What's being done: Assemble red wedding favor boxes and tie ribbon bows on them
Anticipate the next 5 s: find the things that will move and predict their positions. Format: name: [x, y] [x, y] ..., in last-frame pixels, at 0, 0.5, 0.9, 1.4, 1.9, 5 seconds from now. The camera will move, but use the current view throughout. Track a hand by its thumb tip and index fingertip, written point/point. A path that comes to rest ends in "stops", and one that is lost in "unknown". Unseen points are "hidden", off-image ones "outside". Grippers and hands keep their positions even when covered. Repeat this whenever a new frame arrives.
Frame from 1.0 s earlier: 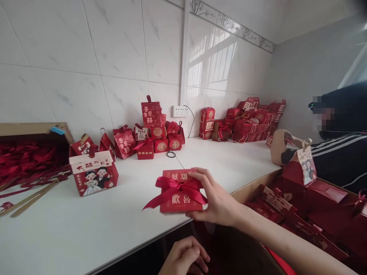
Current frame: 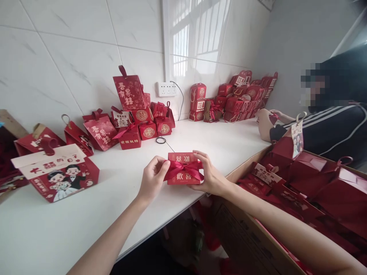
left hand: [169, 161]/[165, 169] [182, 178]/[180, 182] [188, 183]/[184, 184] [183, 185]/[180, 186] [184, 186]/[182, 189] [167, 172]/[164, 176]

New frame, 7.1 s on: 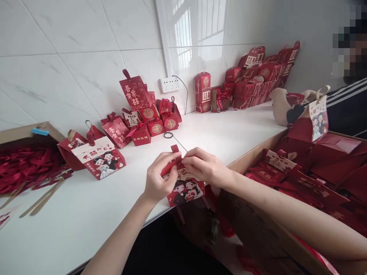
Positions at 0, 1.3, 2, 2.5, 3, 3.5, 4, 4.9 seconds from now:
bride-and-groom favor box with red top flap: [185, 183] [184, 183] [208, 176] [217, 182] [226, 198] [228, 197] [222, 191] hidden
left hand: [174, 165]/[182, 155] [173, 168]/[175, 148] [184, 172]/[187, 163] [201, 209]/[186, 168] [225, 235]/[203, 187] [227, 238]/[204, 187] [223, 232]/[194, 186] [232, 184]/[230, 163]
right hand: [187, 166]/[181, 165] [186, 162]/[185, 166] [211, 160]/[208, 163] [225, 145]/[225, 153] [228, 151]/[233, 162] [226, 154]/[237, 161] [242, 148]/[229, 136] [354, 168]/[353, 151]

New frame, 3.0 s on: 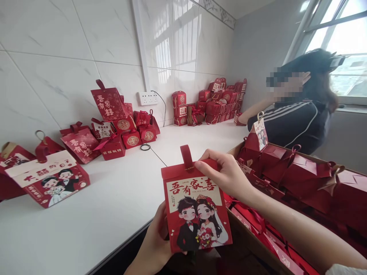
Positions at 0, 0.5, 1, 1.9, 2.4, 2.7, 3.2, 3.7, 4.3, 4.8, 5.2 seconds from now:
bride-and-groom favor box with red top flap: [196, 206] [198, 206] [192, 201] hidden [266, 156] [251, 157] [232, 169] stops
bride-and-groom favor box with cream top flap: [51, 179] [51, 179] [51, 179] [51, 179] [51, 179] [51, 179] [51, 179] [54, 181] [139, 202] [138, 201] [111, 187]
left hand: [196, 246]/[177, 199] [198, 249]/[179, 200] [194, 243]/[169, 200] [203, 193]/[201, 173] [209, 206]/[219, 190] [209, 207]/[219, 191] [184, 189]/[188, 174] [40, 169]/[37, 165] [136, 178]/[137, 181] [141, 178]/[141, 170] [111, 175]/[107, 167]
right hand: [196, 162]/[201, 172] [195, 165]/[204, 171] [206, 159]/[198, 149] [279, 170]/[278, 158] [262, 165]/[270, 159] [254, 166]/[257, 158] [263, 158]/[257, 159] [218, 170]/[217, 173] [150, 174]/[147, 173] [152, 172]/[149, 176] [135, 151]/[129, 152]

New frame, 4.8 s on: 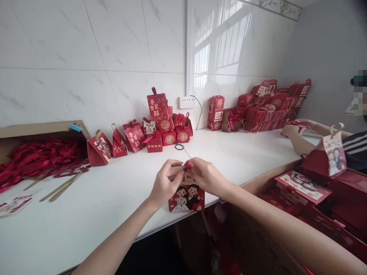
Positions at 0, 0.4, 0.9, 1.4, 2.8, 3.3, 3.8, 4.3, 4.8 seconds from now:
bride-and-groom favor box with cream top flap: [186, 191] [163, 174] [143, 174] [141, 177] [147, 173] [185, 167] [224, 172] [328, 200] [335, 202]
left hand: [182, 171]/[182, 165] [157, 164]/[154, 156] [144, 163]/[143, 162] [143, 160]/[138, 162] [140, 166]/[136, 148] [168, 161]/[171, 155] [207, 187]/[205, 174] [242, 209]/[254, 200] [239, 210]/[252, 201]
right hand: [191, 169]/[188, 172] [178, 147]/[172, 147] [150, 158]/[145, 155] [149, 162]/[146, 161] [154, 154]/[155, 156] [190, 158]/[189, 160] [252, 174]/[232, 175] outside/[333, 199] outside/[344, 200]

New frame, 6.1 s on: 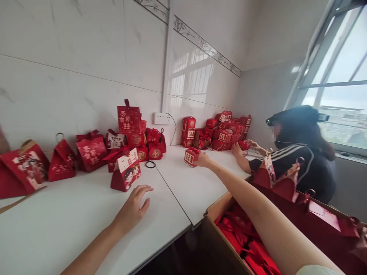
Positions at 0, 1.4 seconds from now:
left hand: [148, 197]/[154, 190] [149, 195]/[148, 179]

